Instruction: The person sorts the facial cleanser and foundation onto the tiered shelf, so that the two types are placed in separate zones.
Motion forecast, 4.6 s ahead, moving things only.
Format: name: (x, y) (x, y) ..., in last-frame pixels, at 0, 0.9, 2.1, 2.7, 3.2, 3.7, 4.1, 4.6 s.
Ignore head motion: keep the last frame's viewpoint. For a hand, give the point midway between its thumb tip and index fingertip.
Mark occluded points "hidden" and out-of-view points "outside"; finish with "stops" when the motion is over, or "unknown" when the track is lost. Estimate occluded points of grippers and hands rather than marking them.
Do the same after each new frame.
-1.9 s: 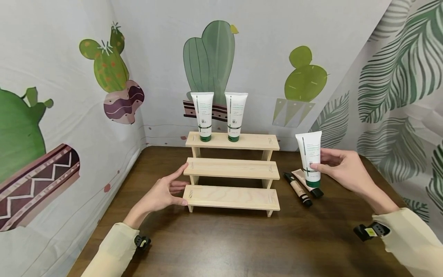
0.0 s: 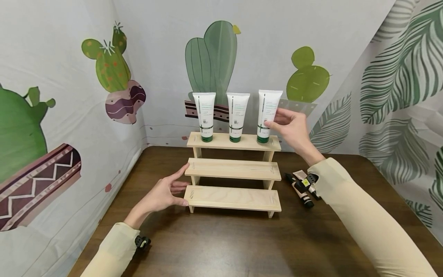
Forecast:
right hand: (269, 115) (268, 118) (270, 119) (293, 141) (303, 170) (304, 182) (303, 185) (301, 187)

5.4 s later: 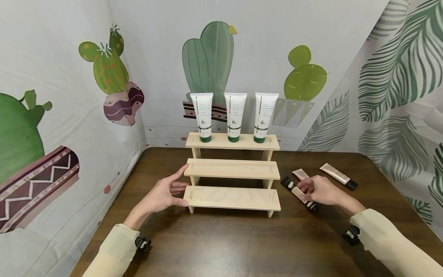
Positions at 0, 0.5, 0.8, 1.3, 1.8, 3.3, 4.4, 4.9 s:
black and beige foundation tube: (298, 193) (300, 195) (300, 196) (299, 193) (297, 184) (264, 161) (223, 150) (210, 149)
right hand: (300, 194) (303, 196) (303, 198) (302, 195) (300, 185) (265, 164) (225, 152) (212, 151)

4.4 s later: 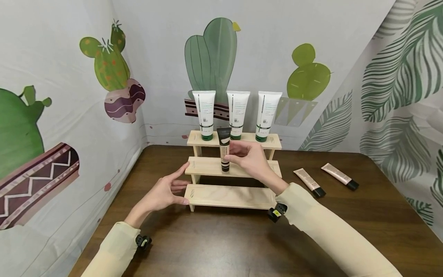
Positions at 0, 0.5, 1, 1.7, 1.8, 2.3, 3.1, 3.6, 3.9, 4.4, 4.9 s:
black and beige foundation tube: (224, 149) (211, 148) (204, 147) stops
right hand: (227, 151) (213, 150) (206, 149) (204, 151) (204, 151) (205, 152) (239, 167) (286, 176) (305, 179) (316, 181) (316, 180)

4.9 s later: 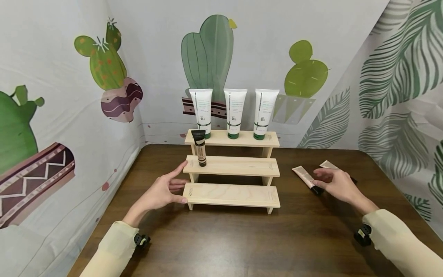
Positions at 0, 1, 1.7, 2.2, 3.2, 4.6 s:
pink foundation tube with black cap: (307, 179) (306, 180) (305, 182) (305, 184) (301, 186) (296, 181)
right hand: (315, 177) (308, 178) (307, 181) (306, 183) (302, 186) (300, 181)

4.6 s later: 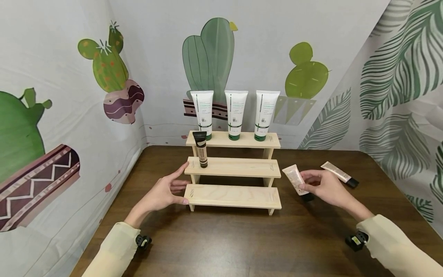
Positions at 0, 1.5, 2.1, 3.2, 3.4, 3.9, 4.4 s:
pink foundation tube with black cap: (297, 182) (272, 161) (247, 154) (232, 152) stops
right hand: (301, 182) (276, 161) (250, 152) (235, 150) stops

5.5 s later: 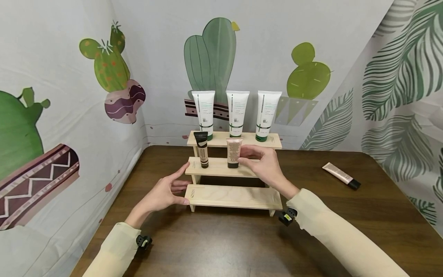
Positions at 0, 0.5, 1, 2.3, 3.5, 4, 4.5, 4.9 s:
pink foundation tube with black cap: (341, 175) (341, 175) (341, 175) (341, 175) (337, 175) (334, 180) (333, 182) (332, 183)
right hand: (239, 154) (258, 159) (288, 173) (351, 178) (342, 174) (338, 179) (336, 181) (335, 183)

